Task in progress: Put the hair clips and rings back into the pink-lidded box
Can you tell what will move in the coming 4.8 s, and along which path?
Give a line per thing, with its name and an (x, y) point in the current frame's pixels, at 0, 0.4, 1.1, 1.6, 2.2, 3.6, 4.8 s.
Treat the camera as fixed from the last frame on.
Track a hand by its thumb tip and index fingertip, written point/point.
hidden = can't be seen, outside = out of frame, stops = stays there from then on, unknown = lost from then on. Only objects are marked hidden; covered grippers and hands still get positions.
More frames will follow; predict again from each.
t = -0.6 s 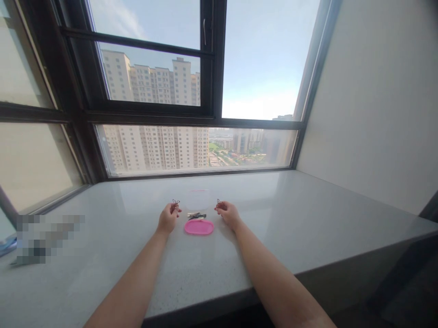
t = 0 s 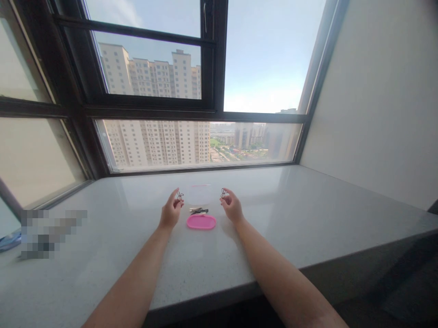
rabbit-shaped metal hair clip: (180, 196) (183, 197) (193, 200) (194, 200) (194, 201) (187, 195) (185, 193)
rabbit-shaped metal hair clip: (223, 195) (218, 195) (213, 199) (212, 199) (214, 200) (217, 196) (218, 193)
left hand: (182, 201)/(178, 190) (185, 203)/(181, 190) (193, 207)/(193, 192) (194, 208)/(194, 192) (196, 210)/(195, 194) (190, 202)/(188, 201) (188, 201)/(185, 203)
right hand: (222, 200)/(223, 190) (217, 204)/(218, 191) (212, 206)/(213, 193) (211, 207)/(213, 193) (213, 207)/(214, 194) (214, 203)/(215, 204) (218, 200)/(218, 204)

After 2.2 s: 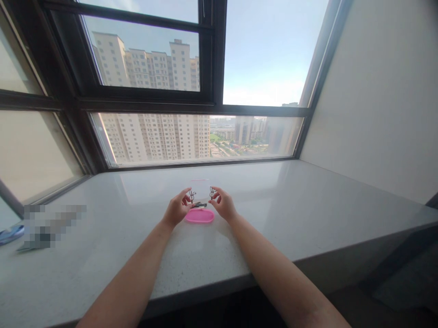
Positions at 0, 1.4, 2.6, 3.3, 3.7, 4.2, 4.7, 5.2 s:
rabbit-shaped metal hair clip: (192, 196) (185, 190) (182, 188) (177, 188) stops
rabbit-shaped metal hair clip: (212, 194) (215, 191) (215, 188) stops
left hand: (193, 204)/(193, 189) (187, 196)/(186, 196) (185, 195)/(183, 197) (180, 193)/(178, 195) stops
right hand: (211, 201)/(212, 188) (212, 197)/(212, 199) (215, 194)/(216, 199) stops

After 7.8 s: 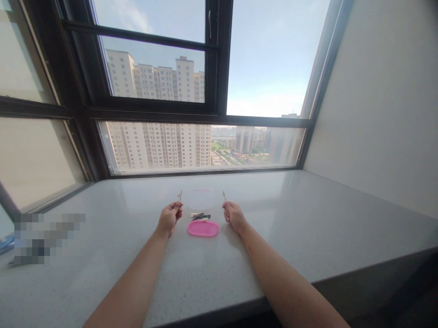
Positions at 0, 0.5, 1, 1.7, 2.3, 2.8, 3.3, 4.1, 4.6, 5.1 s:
left hand: (182, 203)/(182, 205) (183, 203)/(183, 206) (187, 205)/(186, 206) stops

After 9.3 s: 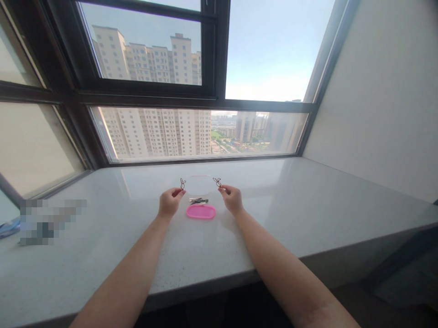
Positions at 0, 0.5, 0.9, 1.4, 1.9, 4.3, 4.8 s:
rabbit-shaped metal hair clip: (183, 184) (183, 182) (195, 186) (193, 191) (196, 191) hidden hidden
rabbit-shaped metal hair clip: (218, 183) (219, 179) (198, 187) (196, 192) (199, 193) hidden hidden
left hand: (185, 191)/(184, 192) (185, 189)/(185, 189) (198, 192)/(199, 194) (200, 198)/(199, 200) (202, 201)/(205, 200) unknown
right hand: (220, 189)/(219, 188) (218, 186)/(217, 186) (199, 196)/(194, 197) (200, 198)/(194, 199) (201, 199)/(198, 199) unknown

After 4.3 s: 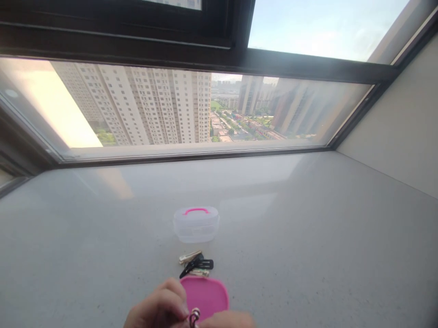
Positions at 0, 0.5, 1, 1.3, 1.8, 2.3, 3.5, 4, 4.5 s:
rabbit-shaped metal hair clip: hidden hidden hidden outside (205, 251) (210, 234) hidden hidden hidden
rabbit-shaped metal hair clip: hidden hidden outside outside (211, 258) (215, 238) hidden hidden hidden
clear plastic box with pink handle: (196, 224) (196, 224) (196, 224) (196, 224) (196, 224) (197, 221) (194, 235) stops

